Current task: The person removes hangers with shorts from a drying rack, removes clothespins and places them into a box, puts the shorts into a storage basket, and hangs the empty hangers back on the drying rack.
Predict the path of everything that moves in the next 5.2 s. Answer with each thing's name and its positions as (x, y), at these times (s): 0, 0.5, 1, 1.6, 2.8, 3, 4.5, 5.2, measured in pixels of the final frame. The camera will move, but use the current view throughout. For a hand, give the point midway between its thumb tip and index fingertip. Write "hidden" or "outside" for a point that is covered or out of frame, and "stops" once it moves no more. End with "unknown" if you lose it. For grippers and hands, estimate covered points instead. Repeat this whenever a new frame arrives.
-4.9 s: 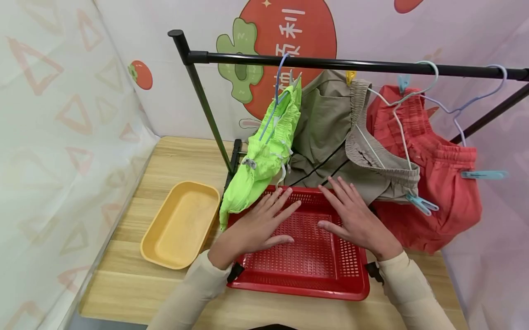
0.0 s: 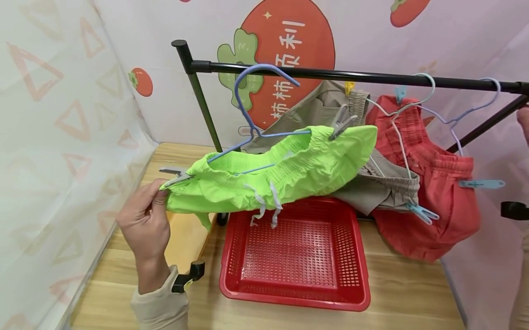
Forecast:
neon green shorts: (273, 176) (291, 193) (313, 213) (318, 239) (308, 246) stops
blue wire hanger: (255, 137) (290, 164) (307, 169) (326, 193) (308, 208) stops
gray clothespin: (174, 176) (199, 185) (216, 182) (247, 198) (242, 215) (242, 216) (243, 218) (249, 220)
gray clothespin: (341, 125) (378, 161) (409, 180) (397, 209) (366, 220) (366, 220) (363, 219) (368, 219)
left hand: (165, 183) (189, 190) (207, 189) (230, 205) (229, 222) (229, 223) (229, 224) (245, 218)

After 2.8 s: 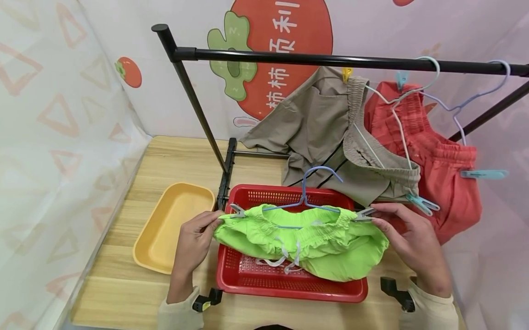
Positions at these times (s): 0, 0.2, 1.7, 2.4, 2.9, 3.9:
gray clothespin: (236, 213) (236, 213) (236, 215) (243, 216) (244, 217) (202, 203)
left hand: (223, 219) (223, 220) (223, 220) (239, 215) (244, 218) (195, 205)
right hand: (375, 216) (374, 216) (370, 221) (381, 225) stops

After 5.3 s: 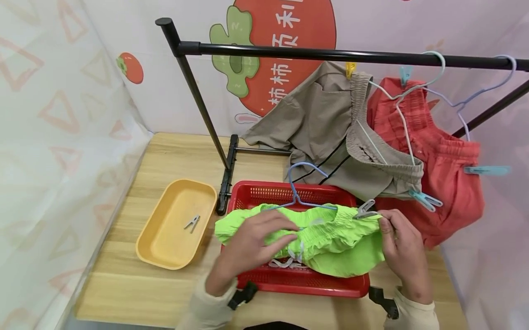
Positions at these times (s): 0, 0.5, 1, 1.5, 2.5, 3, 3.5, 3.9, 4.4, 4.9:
neon green shorts: (310, 238) (285, 226) (280, 226) (280, 226) (314, 239) (308, 236) stops
blue wire hanger: (297, 201) (296, 203) (295, 203) (296, 203) (308, 197) (311, 198) (310, 199) stops
gray clothespin: (365, 210) (368, 213) (370, 211) (372, 212) (277, 206) (199, 200) (178, 209) (185, 206) stops
left hand: (296, 237) (369, 220) (381, 214) (377, 217) (282, 207) (201, 201) (180, 209) (182, 208) (242, 219) (245, 220)

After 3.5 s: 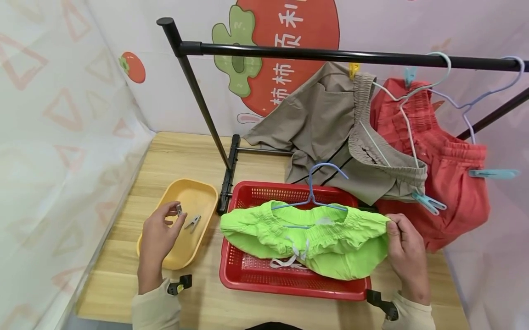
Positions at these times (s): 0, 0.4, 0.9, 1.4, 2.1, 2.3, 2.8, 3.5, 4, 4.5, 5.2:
blue wire hanger: (312, 201) (311, 202) (311, 202) (312, 205) (316, 210) (315, 209) (317, 212) (302, 206) (293, 202) (286, 203) (284, 186)
left hand: (181, 209) (183, 208) (243, 220) (246, 221) (252, 222) (252, 221) (254, 223) (242, 220) (233, 218) (230, 217) (229, 209)
right hand: (389, 222) (388, 223) (388, 224) (388, 227) (364, 230) (362, 229) (363, 229) (385, 228) (392, 229) (404, 230) (401, 231)

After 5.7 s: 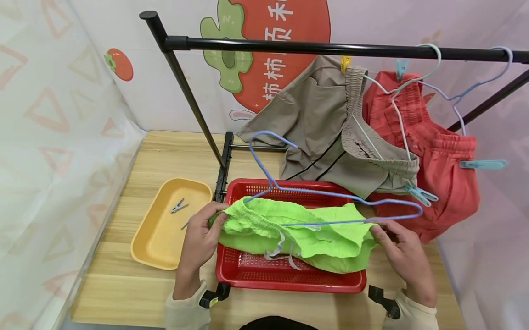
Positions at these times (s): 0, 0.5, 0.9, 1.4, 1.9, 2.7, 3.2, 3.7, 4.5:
neon green shorts: (299, 236) (298, 238) (294, 237) (293, 237) (290, 233) stops
blue wire hanger: (285, 196) (292, 203) (295, 203) (288, 192) (288, 187) (315, 203) (316, 201) (333, 194) (343, 186)
left hand: (230, 213) (232, 218) (236, 219) (233, 217) (237, 220) (255, 232) (257, 238) (250, 241) (253, 244)
right hand: (372, 228) (361, 221) (387, 218) (385, 216) (351, 223) (280, 223) (285, 219) (303, 214) (320, 219)

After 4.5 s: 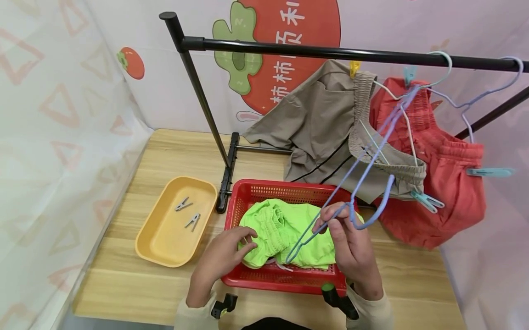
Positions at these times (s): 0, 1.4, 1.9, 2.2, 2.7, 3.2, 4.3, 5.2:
blue wire hanger: (351, 188) (330, 123) (314, 107) (308, 100) (301, 106) (304, 111) (297, 110) (297, 110)
left hand: (257, 243) (232, 217) stops
right hand: (327, 219) (326, 139) (313, 120) (307, 113) (299, 118) (306, 134) (411, 209) (418, 192)

